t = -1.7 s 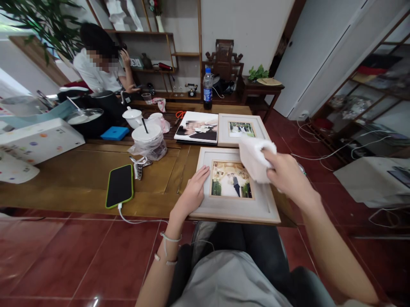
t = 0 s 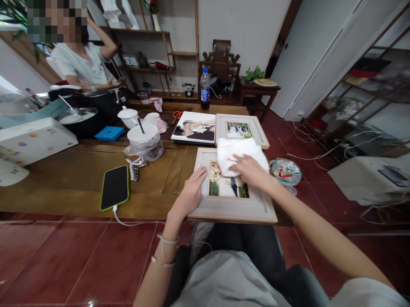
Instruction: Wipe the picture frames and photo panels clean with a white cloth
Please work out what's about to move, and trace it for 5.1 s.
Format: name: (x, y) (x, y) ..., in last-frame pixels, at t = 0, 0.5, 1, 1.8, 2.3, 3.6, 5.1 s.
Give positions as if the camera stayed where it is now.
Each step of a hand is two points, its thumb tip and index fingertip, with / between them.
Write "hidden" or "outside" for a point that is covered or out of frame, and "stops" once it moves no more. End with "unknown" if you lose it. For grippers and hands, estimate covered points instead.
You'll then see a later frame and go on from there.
white cloth: (241, 157) (270, 140) (256, 179) (248, 155) (244, 212) (247, 207) (238, 189)
right hand: (243, 170)/(229, 171) (284, 154)/(268, 146) (262, 201)/(241, 193) (248, 171)/(235, 160) (265, 244)/(229, 228) (256, 240)/(232, 232) (250, 215)/(227, 211)

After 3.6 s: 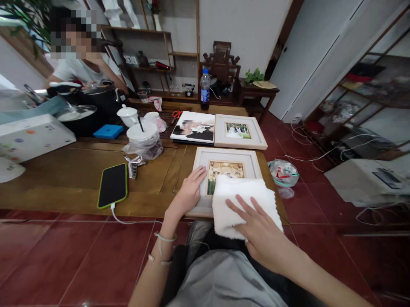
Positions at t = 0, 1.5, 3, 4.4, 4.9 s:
white cloth: (245, 206) (236, 188) (242, 157) (240, 155) (233, 178)
right hand: (253, 238)/(230, 230) (247, 214)/(225, 210) (246, 175)/(231, 168) (244, 173)/(226, 162) (237, 200)/(221, 196)

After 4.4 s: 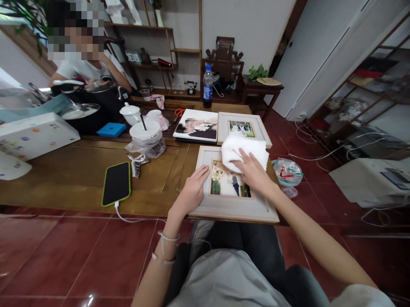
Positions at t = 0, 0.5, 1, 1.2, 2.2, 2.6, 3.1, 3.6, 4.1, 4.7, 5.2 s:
white cloth: (244, 154) (237, 178) (235, 199) (242, 170) (264, 182) (254, 125) (236, 157) (299, 123) (253, 163) (261, 182) (254, 164)
right hand: (248, 172)/(229, 161) (241, 200)/(224, 196) (251, 227)/(223, 221) (244, 188)/(226, 175) (292, 202)/(267, 202) (251, 154)/(237, 147) (246, 174)/(227, 173) (297, 153)/(287, 147) (256, 183)/(240, 175) (289, 211)/(266, 196) (259, 183)/(243, 173)

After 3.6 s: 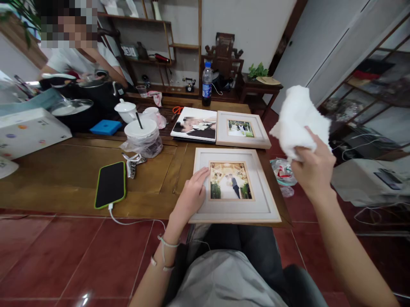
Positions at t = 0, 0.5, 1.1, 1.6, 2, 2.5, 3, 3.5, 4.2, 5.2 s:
white cloth: (300, 125) (252, 163) (260, 183) (253, 164) (259, 211) (252, 153) (256, 200) (258, 158) (255, 196) (247, 157)
left hand: (201, 186)/(213, 171) (199, 184)/(211, 171) (200, 183)/(212, 172) (200, 184)/(212, 172) (200, 184)/(213, 172) (199, 184)/(213, 172) (199, 184)/(214, 172) (199, 177)/(212, 169) stops
right hand: (297, 155)/(286, 148) (254, 184)/(239, 175) (287, 213)/(264, 198) (257, 185)/(242, 174) (281, 242)/(248, 227) (258, 172)/(243, 159) (273, 230)/(244, 221) (266, 178)/(249, 165) (265, 224)/(239, 212) (246, 175)/(230, 165)

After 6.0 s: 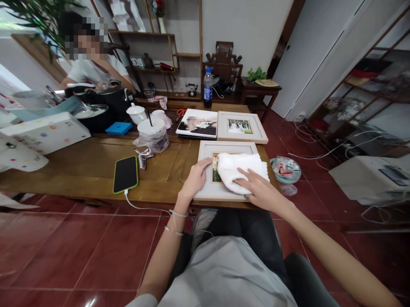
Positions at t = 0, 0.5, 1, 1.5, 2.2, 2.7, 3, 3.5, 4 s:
white cloth: (242, 171) (239, 149) (242, 188) (239, 168) (234, 154) (238, 191) (245, 158) (231, 174) (260, 167)
right hand: (254, 193)/(233, 181) (241, 162)/(227, 157) (260, 207)/(234, 207) (248, 183)/(228, 178) (240, 170)/(222, 166) (253, 212)/(224, 204) (248, 174)/(231, 162) (227, 193)/(213, 191) (286, 180)/(262, 181)

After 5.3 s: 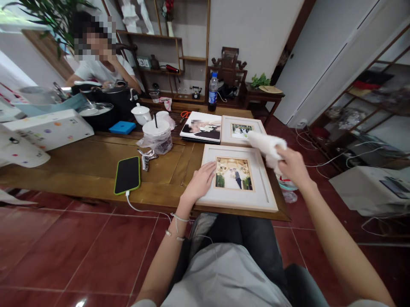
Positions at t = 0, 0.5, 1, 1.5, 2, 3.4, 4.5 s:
white cloth: (268, 149) (254, 154) (258, 183) (259, 163) (250, 159) (251, 170) (246, 156)
right hand: (283, 160)/(270, 153) (255, 167)/(243, 158) (263, 199)/(245, 190) (261, 178)/(248, 164) (253, 175)/(238, 167) (255, 189)/(236, 183) (246, 172)/(231, 166)

